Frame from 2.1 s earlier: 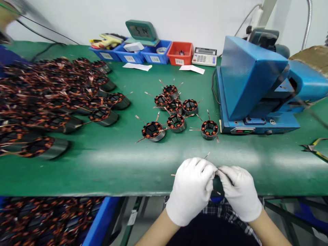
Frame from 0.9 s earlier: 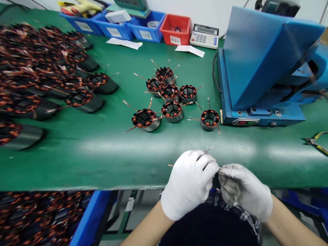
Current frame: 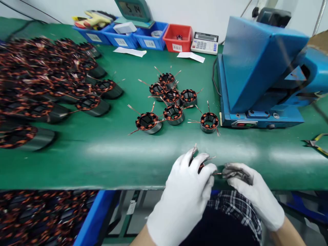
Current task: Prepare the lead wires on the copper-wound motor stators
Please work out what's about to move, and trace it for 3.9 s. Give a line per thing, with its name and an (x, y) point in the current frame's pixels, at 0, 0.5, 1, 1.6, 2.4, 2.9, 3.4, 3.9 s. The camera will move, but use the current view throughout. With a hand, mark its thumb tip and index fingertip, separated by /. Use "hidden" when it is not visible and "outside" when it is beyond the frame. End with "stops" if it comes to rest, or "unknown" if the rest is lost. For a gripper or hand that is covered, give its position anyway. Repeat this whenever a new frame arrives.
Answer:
copper-wound motor stator: (201, 171) (202, 171) (201, 169) (202, 169) (203, 172) (203, 167) (212, 167) (220, 171)
yellow-handled cutting pliers: (315, 144) (315, 144) (315, 144) (315, 144) (315, 144) (315, 144) (294, 144) (292, 163)
left hand: (209, 177)/(215, 170) (206, 175)/(212, 173) (203, 179)/(212, 176) (202, 182)/(213, 179) (205, 180)/(213, 181) (209, 172)/(215, 174) (221, 172)/(225, 173) (229, 178)/(235, 182)
right hand: (225, 179)/(223, 172) (216, 175)/(216, 180) (214, 172)/(222, 189) (215, 184)/(219, 197) (216, 179)/(216, 181) (261, 156)/(254, 170) (294, 148)/(301, 141) (280, 168)/(277, 160)

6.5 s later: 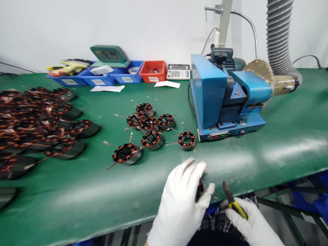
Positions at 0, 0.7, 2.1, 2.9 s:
copper-wound motor stator: (198, 191) (202, 196) (182, 189) (184, 187)
yellow-handled cutting pliers: (231, 200) (228, 199) (211, 195) (214, 194)
left hand: (208, 185)/(206, 167) (210, 191)/(217, 192) (198, 186)/(205, 183) (196, 187)/(203, 187)
right hand: (224, 204)/(221, 204) (227, 208)/(220, 197) (210, 207)/(206, 196) (217, 200)/(215, 194)

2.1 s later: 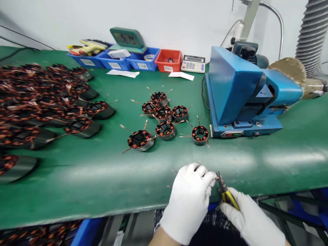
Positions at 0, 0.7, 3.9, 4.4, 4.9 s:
copper-wound motor stator: (200, 182) (201, 181) (63, 176) stops
copper-wound motor stator: (141, 141) (141, 141) (173, 171) (190, 178) (213, 201)
yellow-handled cutting pliers: (225, 192) (226, 191) (251, 153) stops
left hand: (209, 181)/(216, 179) (208, 182)/(214, 182) (173, 180)/(169, 180) (191, 186)/(192, 183) (222, 217)/(219, 189)
right hand: (221, 204)/(215, 192) (226, 197)/(222, 191) (233, 175)/(231, 167) (193, 166)/(195, 169) (270, 160)/(257, 165)

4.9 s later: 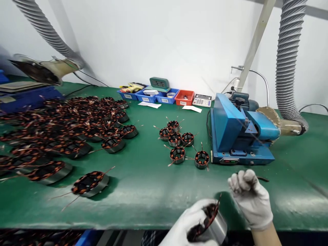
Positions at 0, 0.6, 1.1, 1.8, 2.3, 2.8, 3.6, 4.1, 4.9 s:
copper-wound motor stator: (209, 224) (215, 204) (205, 203) (206, 207) stops
left hand: (215, 238)/(215, 211) (217, 215)/(218, 184) (209, 203)/(215, 196) (208, 204)/(213, 208) (211, 203)/(217, 206) (212, 201)/(216, 203) stops
right hand: (251, 179)/(245, 185) (211, 201)/(210, 188) (228, 199)/(226, 191) (218, 203)/(214, 205) (225, 205)/(223, 202) (221, 207)/(219, 199) (216, 198)/(216, 201) (216, 196)/(216, 204) (218, 209)/(216, 198)

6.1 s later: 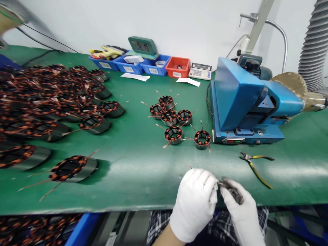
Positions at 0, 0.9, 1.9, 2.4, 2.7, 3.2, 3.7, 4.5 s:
copper-wound motor stator: (208, 189) (207, 189) (207, 188) (208, 188) (207, 189) (206, 188) (207, 188) (205, 182)
left hand: (213, 185)/(216, 189) (213, 184)/(216, 188) (209, 192)/(216, 193) (210, 190)/(216, 193) (212, 190)/(216, 193) (209, 189)/(215, 192) (207, 186)/(216, 170) (211, 185)/(215, 186)
right hand: (221, 188)/(219, 183) (223, 191)/(219, 181) (218, 194)/(221, 200) (215, 193)/(220, 206) (219, 187)/(217, 200) (219, 187)/(218, 187) (222, 192)/(219, 178) (218, 184)/(217, 182)

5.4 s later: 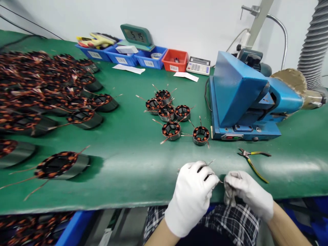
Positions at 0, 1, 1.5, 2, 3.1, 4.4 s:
left hand: (209, 183)/(216, 185) (209, 182)/(216, 183) (209, 181)/(214, 184) (207, 178)/(212, 179) (206, 184)/(210, 187) (204, 185)/(210, 188)
right hand: (220, 179)/(223, 189) (218, 188)/(222, 199) (222, 179)/(223, 204) (241, 169)/(241, 172) (218, 189)/(212, 178) (214, 189)/(217, 192)

